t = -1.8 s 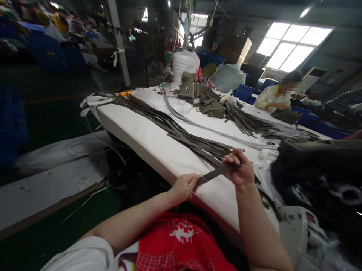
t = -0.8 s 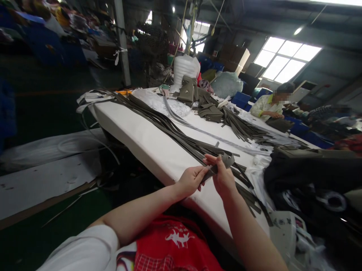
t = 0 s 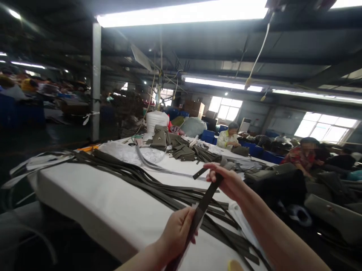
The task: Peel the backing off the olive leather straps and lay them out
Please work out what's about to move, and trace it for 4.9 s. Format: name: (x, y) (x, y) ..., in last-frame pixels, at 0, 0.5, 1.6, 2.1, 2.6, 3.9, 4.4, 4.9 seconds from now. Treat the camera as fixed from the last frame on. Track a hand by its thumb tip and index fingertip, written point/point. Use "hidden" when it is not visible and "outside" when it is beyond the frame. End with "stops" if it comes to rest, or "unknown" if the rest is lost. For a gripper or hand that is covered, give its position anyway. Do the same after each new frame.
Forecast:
pair of olive leather straps: (203, 206) (202, 204) (206, 196) (204, 202) (208, 206) (192, 235) (213, 240) (189, 172)
long clear plastic sleeve: (186, 248) (191, 229) (174, 262) (178, 268) (196, 238) (192, 235) (213, 240) (189, 172)
left hand: (195, 208)/(196, 225) (196, 207)/(196, 224) (205, 187)/(207, 201) (211, 174)/(214, 186) (215, 171)/(220, 183) (204, 201)/(215, 207) outside (128, 151)/(124, 138)
right hand: (214, 164)/(204, 166) (210, 171)/(202, 180) (217, 154)/(201, 167) (205, 164)/(189, 175) (209, 161)/(195, 173) (199, 198)/(194, 217) unknown

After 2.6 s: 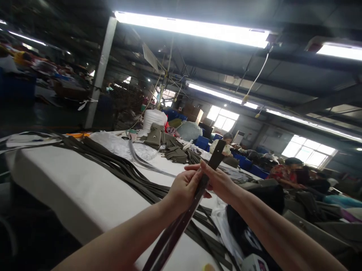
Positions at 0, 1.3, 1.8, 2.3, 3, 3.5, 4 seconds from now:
pair of olive leather straps: (193, 205) (175, 230) (192, 243) (179, 173) (158, 170) stops
long clear plastic sleeve: (178, 233) (175, 230) (192, 243) (179, 173) (158, 170) stops
left hand: (205, 171)/(208, 184) (191, 197)/(200, 205) outside (122, 144)/(120, 130) (148, 220)/(145, 207) (147, 223)/(145, 210) (145, 224)/(144, 215)
right hand: (201, 162)/(186, 172) (187, 194)/(180, 212) unknown

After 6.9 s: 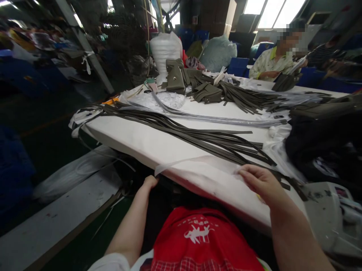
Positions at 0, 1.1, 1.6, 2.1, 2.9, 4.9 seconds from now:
long clear plastic sleeve: (181, 161) (219, 197) (217, 196) (218, 195) (221, 195) (231, 202)
left hand: (158, 169)/(154, 167) (223, 201)/(218, 211) (224, 189)/(223, 199) (227, 194)/(222, 201) (227, 195)/(222, 204) (244, 211)/(245, 212)
right hand: (240, 170)/(238, 175) (227, 196)/(227, 198) (227, 189)/(226, 186) (224, 188)/(228, 192) (226, 182)/(230, 184) unknown

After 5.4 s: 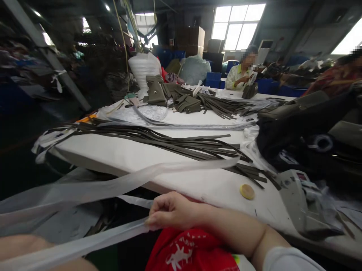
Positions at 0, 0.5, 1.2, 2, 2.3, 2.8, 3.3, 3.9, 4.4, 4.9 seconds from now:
long clear plastic sleeve: (119, 233) (132, 177) (154, 204) (178, 206) (175, 199) (194, 196) (187, 201) (194, 198) (182, 182) (185, 181)
right hand: (148, 221)/(153, 222) (197, 181)/(203, 187) (182, 226)/(187, 230) (200, 194)/(191, 192) (194, 185)/(195, 186) (192, 187)/(197, 190) (193, 190)/(195, 192) (189, 188)/(196, 192) (217, 140)/(212, 135) (212, 139)/(214, 139)

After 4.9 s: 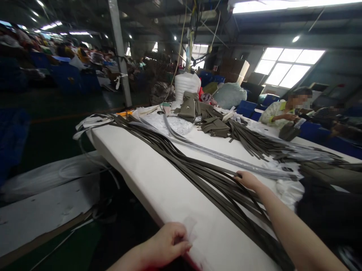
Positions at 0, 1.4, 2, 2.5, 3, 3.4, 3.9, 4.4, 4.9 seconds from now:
long clear plastic sleeve: (189, 228) (184, 258) (179, 266) (182, 263) outside outside outside outside outside
pair of olive leather straps: (206, 166) (231, 197) (211, 191) (202, 197) (209, 198) (205, 196) (201, 198) stops
left hand: (191, 249)/(179, 252) outside outside outside outside (185, 262)/(178, 269) outside outside outside
right hand: (235, 179)/(237, 179) (239, 231)/(227, 220) (205, 236)/(199, 226) (190, 241)/(187, 234) (191, 231)/(192, 233) (256, 209)/(238, 225) (269, 208)/(248, 232) (251, 207)/(237, 236) (243, 208)/(229, 235)

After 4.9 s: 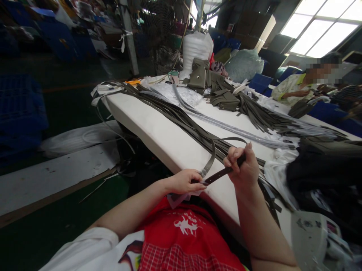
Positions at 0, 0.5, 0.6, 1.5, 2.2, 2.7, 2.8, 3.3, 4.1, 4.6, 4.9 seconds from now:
long clear plastic sleeve: (182, 199) (188, 202) (190, 202) (186, 191) (177, 195) (175, 199) (172, 200) (194, 170) (200, 178) (202, 195) (209, 194)
pair of olive leather straps: (215, 143) (216, 143) (216, 144) (213, 148) (212, 145) (210, 146) (212, 147) (207, 146) (225, 146) (239, 166) (247, 171)
left hand: (206, 189)/(201, 191) (208, 183)/(206, 194) (209, 182)/(206, 193) (203, 168)/(201, 179) (203, 176)/(206, 182) (203, 175)/(206, 182) (202, 176)/(207, 172) (198, 175)/(201, 163) (204, 175)/(207, 186) (213, 187)/(213, 198) (212, 184)/(208, 199)
right hand: (250, 142)/(236, 159) (247, 142)/(232, 157) (246, 143)/(230, 156) (208, 167)/(210, 166) (209, 162)/(207, 165) (209, 162)/(205, 161) (211, 161)/(209, 162) (209, 159)/(206, 157) (230, 152)/(215, 165) (232, 173)/(216, 181) (236, 178)/(221, 181)

